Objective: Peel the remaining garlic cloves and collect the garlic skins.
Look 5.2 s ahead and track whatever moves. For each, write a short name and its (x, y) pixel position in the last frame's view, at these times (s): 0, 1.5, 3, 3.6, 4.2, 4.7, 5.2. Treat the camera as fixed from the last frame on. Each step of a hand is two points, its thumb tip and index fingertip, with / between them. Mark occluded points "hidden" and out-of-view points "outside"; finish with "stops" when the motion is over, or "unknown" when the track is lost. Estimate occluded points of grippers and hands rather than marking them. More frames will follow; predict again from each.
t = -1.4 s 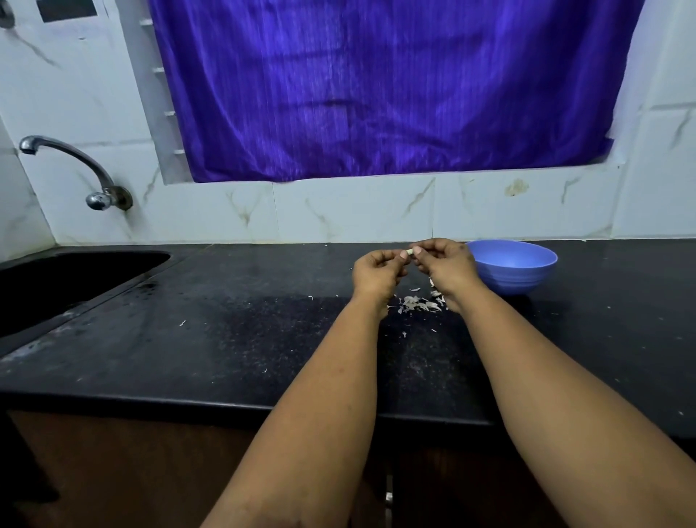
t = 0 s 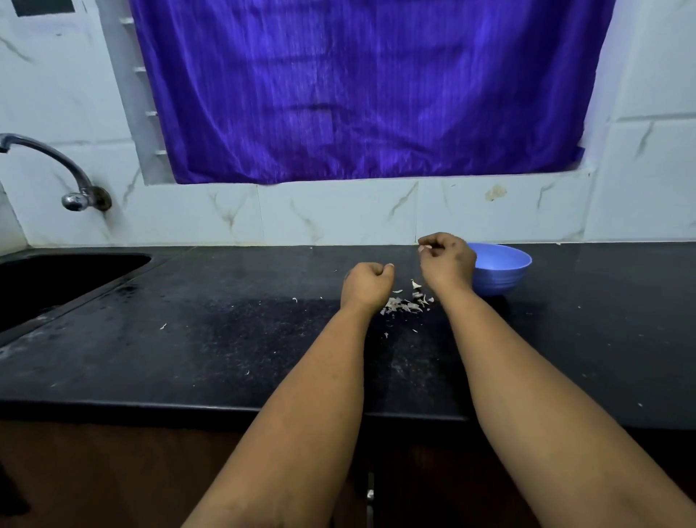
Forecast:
small garlic clove: (425, 247) hidden (395, 272) hidden hidden (399, 270) (391, 265)
left hand: (386, 265)/(377, 284) (365, 272)/(362, 265) (397, 277)/(391, 274) (380, 270)/(381, 271) (375, 271)/(378, 271) (380, 272)/(377, 263) (388, 264)/(389, 272)
right hand: (429, 246)/(421, 243) (418, 277)/(402, 274) (391, 269)/(393, 263) (405, 284)/(405, 283) (409, 279)/(403, 280) (403, 269)/(401, 273) (392, 265)/(391, 261)

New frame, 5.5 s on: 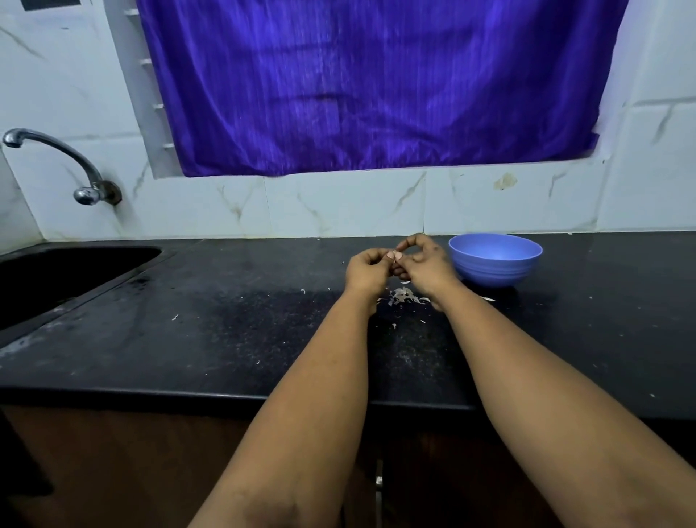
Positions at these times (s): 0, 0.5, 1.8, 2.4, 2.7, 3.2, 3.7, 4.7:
small garlic clove: (395, 255) (395, 257) (395, 246) (393, 257) (393, 253) (381, 250) (387, 253) (390, 250)
left hand: (391, 256)/(396, 257) (394, 257)/(398, 261) (385, 260)/(391, 254) (390, 254)/(393, 256) (394, 257)/(391, 250) (385, 258)/(385, 246) (393, 261)/(389, 249) (396, 257)/(391, 248)
right hand: (398, 254)/(399, 249) (398, 258)/(398, 254) (406, 245)/(400, 247) (398, 251)/(395, 252) (402, 248)/(398, 253) (405, 257)/(405, 255) (394, 248)/(394, 249) (411, 263)/(414, 262)

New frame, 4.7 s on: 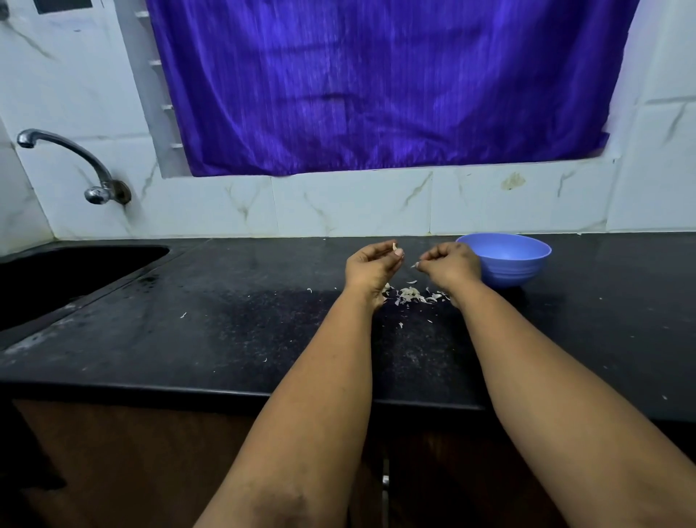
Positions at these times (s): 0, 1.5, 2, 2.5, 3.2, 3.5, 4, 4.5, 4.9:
small garlic clove: (397, 249) (407, 254) (406, 258) (410, 260) (403, 255) stops
right hand: (418, 262)/(421, 262) (404, 255)/(408, 251) (404, 259)/(409, 253) (406, 259)/(408, 261) (411, 251)/(408, 253) (417, 252)/(420, 246) (415, 254)/(416, 250) (407, 253)/(418, 240) (402, 252)/(415, 230)

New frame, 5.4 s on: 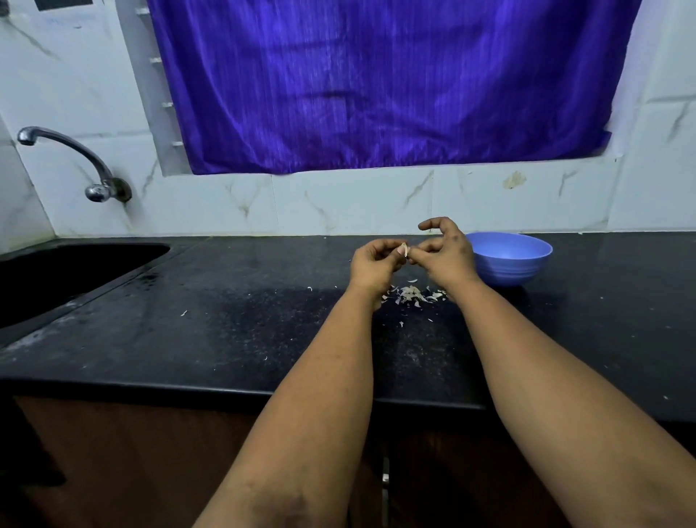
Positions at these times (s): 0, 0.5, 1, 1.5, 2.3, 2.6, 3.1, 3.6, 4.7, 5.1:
right hand: (404, 250)/(420, 230) (417, 242)/(414, 245) (402, 256)/(403, 248) (406, 255)/(406, 255) (408, 247)/(404, 249) (406, 250)/(410, 239) (403, 251)/(418, 234) (409, 249)/(419, 238) (407, 248)/(408, 248) (408, 250)/(408, 254)

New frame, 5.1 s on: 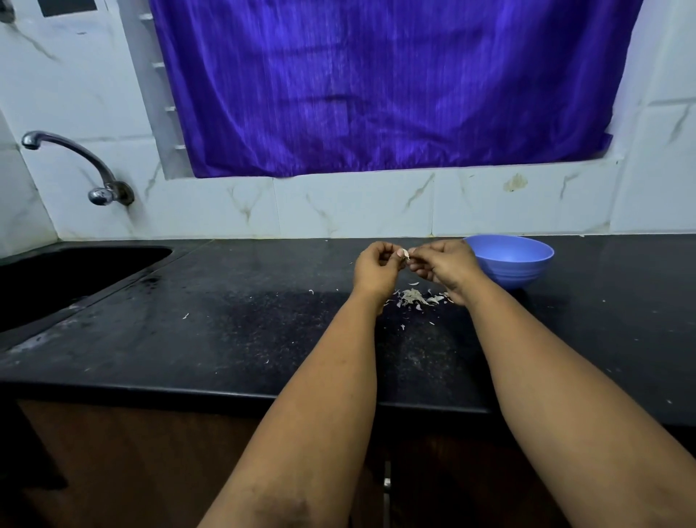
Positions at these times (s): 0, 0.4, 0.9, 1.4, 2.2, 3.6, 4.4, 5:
left hand: (400, 252)/(402, 253) (401, 252)/(403, 252) (405, 256)/(404, 253) (407, 261)/(402, 255) (394, 256)/(400, 257) (396, 266)/(391, 278) (395, 255)/(398, 259) (392, 252)/(398, 255)
right hand: (410, 254)/(410, 257) (406, 255)/(409, 264) (410, 257)/(410, 263) (406, 260)/(407, 251) (411, 254)/(407, 249) (407, 256)/(410, 240) (400, 257)/(413, 237) (401, 257)/(403, 245)

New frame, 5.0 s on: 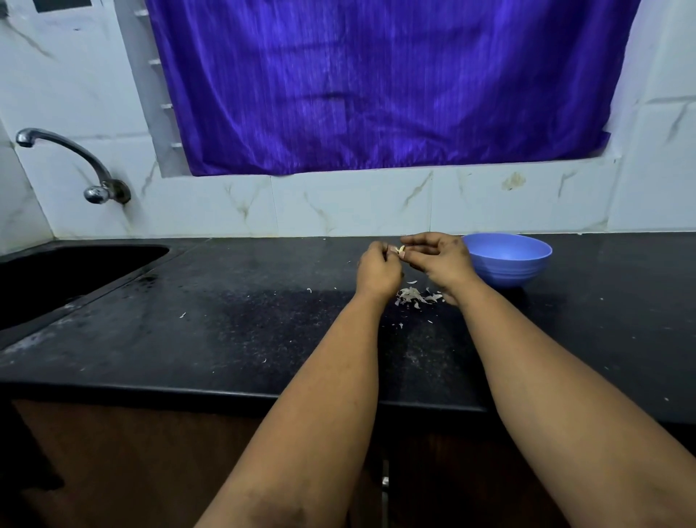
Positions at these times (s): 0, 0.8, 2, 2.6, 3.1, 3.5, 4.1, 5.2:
small garlic clove: (401, 250) (411, 238) (408, 252) (407, 250) (408, 246) stops
left hand: (390, 250)/(396, 253) (397, 274)/(399, 269) (402, 257)/(406, 246) (403, 257)/(406, 247) (404, 251)/(406, 244) stops
right hand: (399, 256)/(402, 243) (410, 244)/(413, 238) (411, 252)/(409, 258) (411, 252)/(410, 257) (406, 245)/(408, 247) (408, 243)/(409, 244) (408, 242)/(406, 245) (407, 241)/(417, 239)

